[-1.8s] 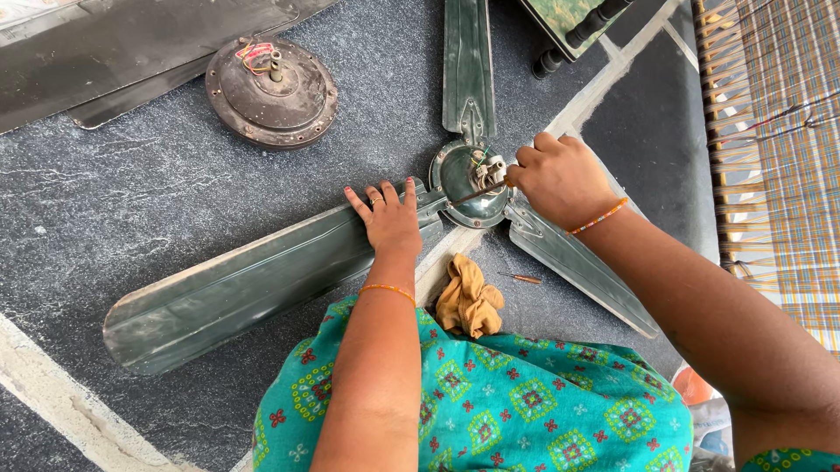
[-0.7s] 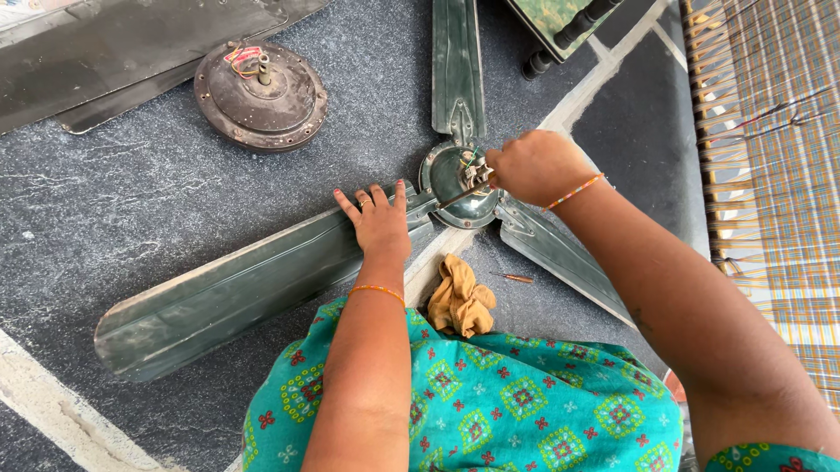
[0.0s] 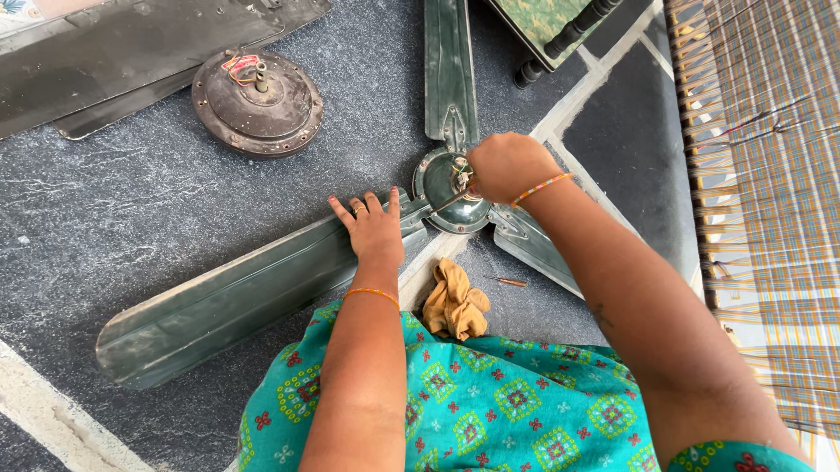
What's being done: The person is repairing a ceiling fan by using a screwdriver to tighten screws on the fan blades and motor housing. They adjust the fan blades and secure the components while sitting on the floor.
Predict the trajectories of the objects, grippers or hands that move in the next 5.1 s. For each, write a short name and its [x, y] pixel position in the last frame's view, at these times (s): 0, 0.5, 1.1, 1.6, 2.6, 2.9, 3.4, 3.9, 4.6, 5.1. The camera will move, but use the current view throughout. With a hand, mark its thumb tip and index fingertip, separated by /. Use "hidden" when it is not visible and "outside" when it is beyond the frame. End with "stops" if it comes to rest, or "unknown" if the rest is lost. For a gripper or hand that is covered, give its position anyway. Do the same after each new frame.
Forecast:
left hand: [386, 243]/[392, 188] [389, 253]/[392, 188] [388, 261]/[391, 188] [389, 260]/[391, 187] [387, 262]/[389, 189] [385, 261]/[388, 189] [387, 261]/[387, 189] stops
right hand: [474, 195]/[481, 175] [472, 186]/[471, 180] [476, 183]/[469, 162] [470, 178]/[470, 175] [472, 178]/[470, 170] [479, 180]/[485, 167] [485, 182]/[480, 178] [482, 170]/[484, 159] [476, 187]/[478, 176] [482, 184]/[477, 175]

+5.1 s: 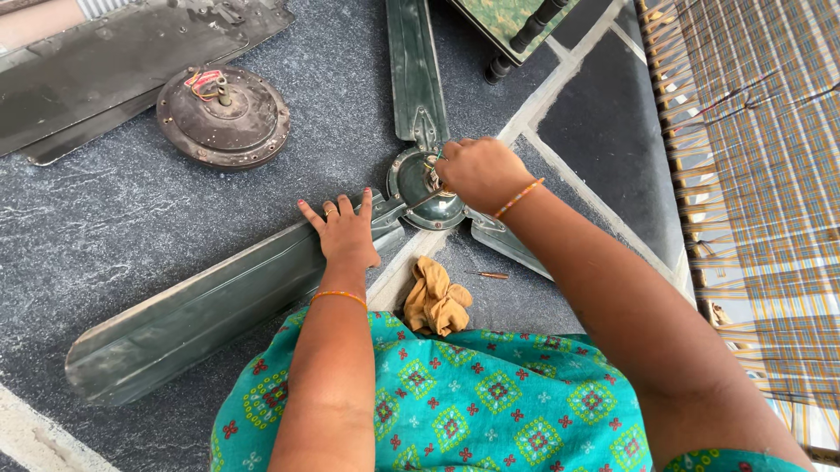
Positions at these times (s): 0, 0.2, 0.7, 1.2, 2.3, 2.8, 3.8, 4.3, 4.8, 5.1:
screwdriver with amber handle: [444, 189] [441, 186] [441, 191] [440, 185] [450, 197] [447, 196] [493, 236] [479, 241] [485, 266] [488, 274]
left hand: [372, 267]/[366, 190] [370, 266]/[366, 190] [369, 265]/[366, 188] [372, 266]/[368, 189] [368, 267]/[365, 192] [370, 273]/[361, 194] [370, 269]/[367, 193] [469, 265]/[501, 233] [477, 266]/[504, 249] [467, 262]/[486, 243]
right hand: [453, 180]/[447, 172] [457, 182]/[451, 175] [449, 178]/[450, 167] [446, 180]/[449, 179] [460, 190]/[469, 186] [457, 176]/[461, 166] [502, 250]/[493, 257] [484, 257]/[464, 255] [494, 270]/[470, 289] [507, 274]/[471, 262]

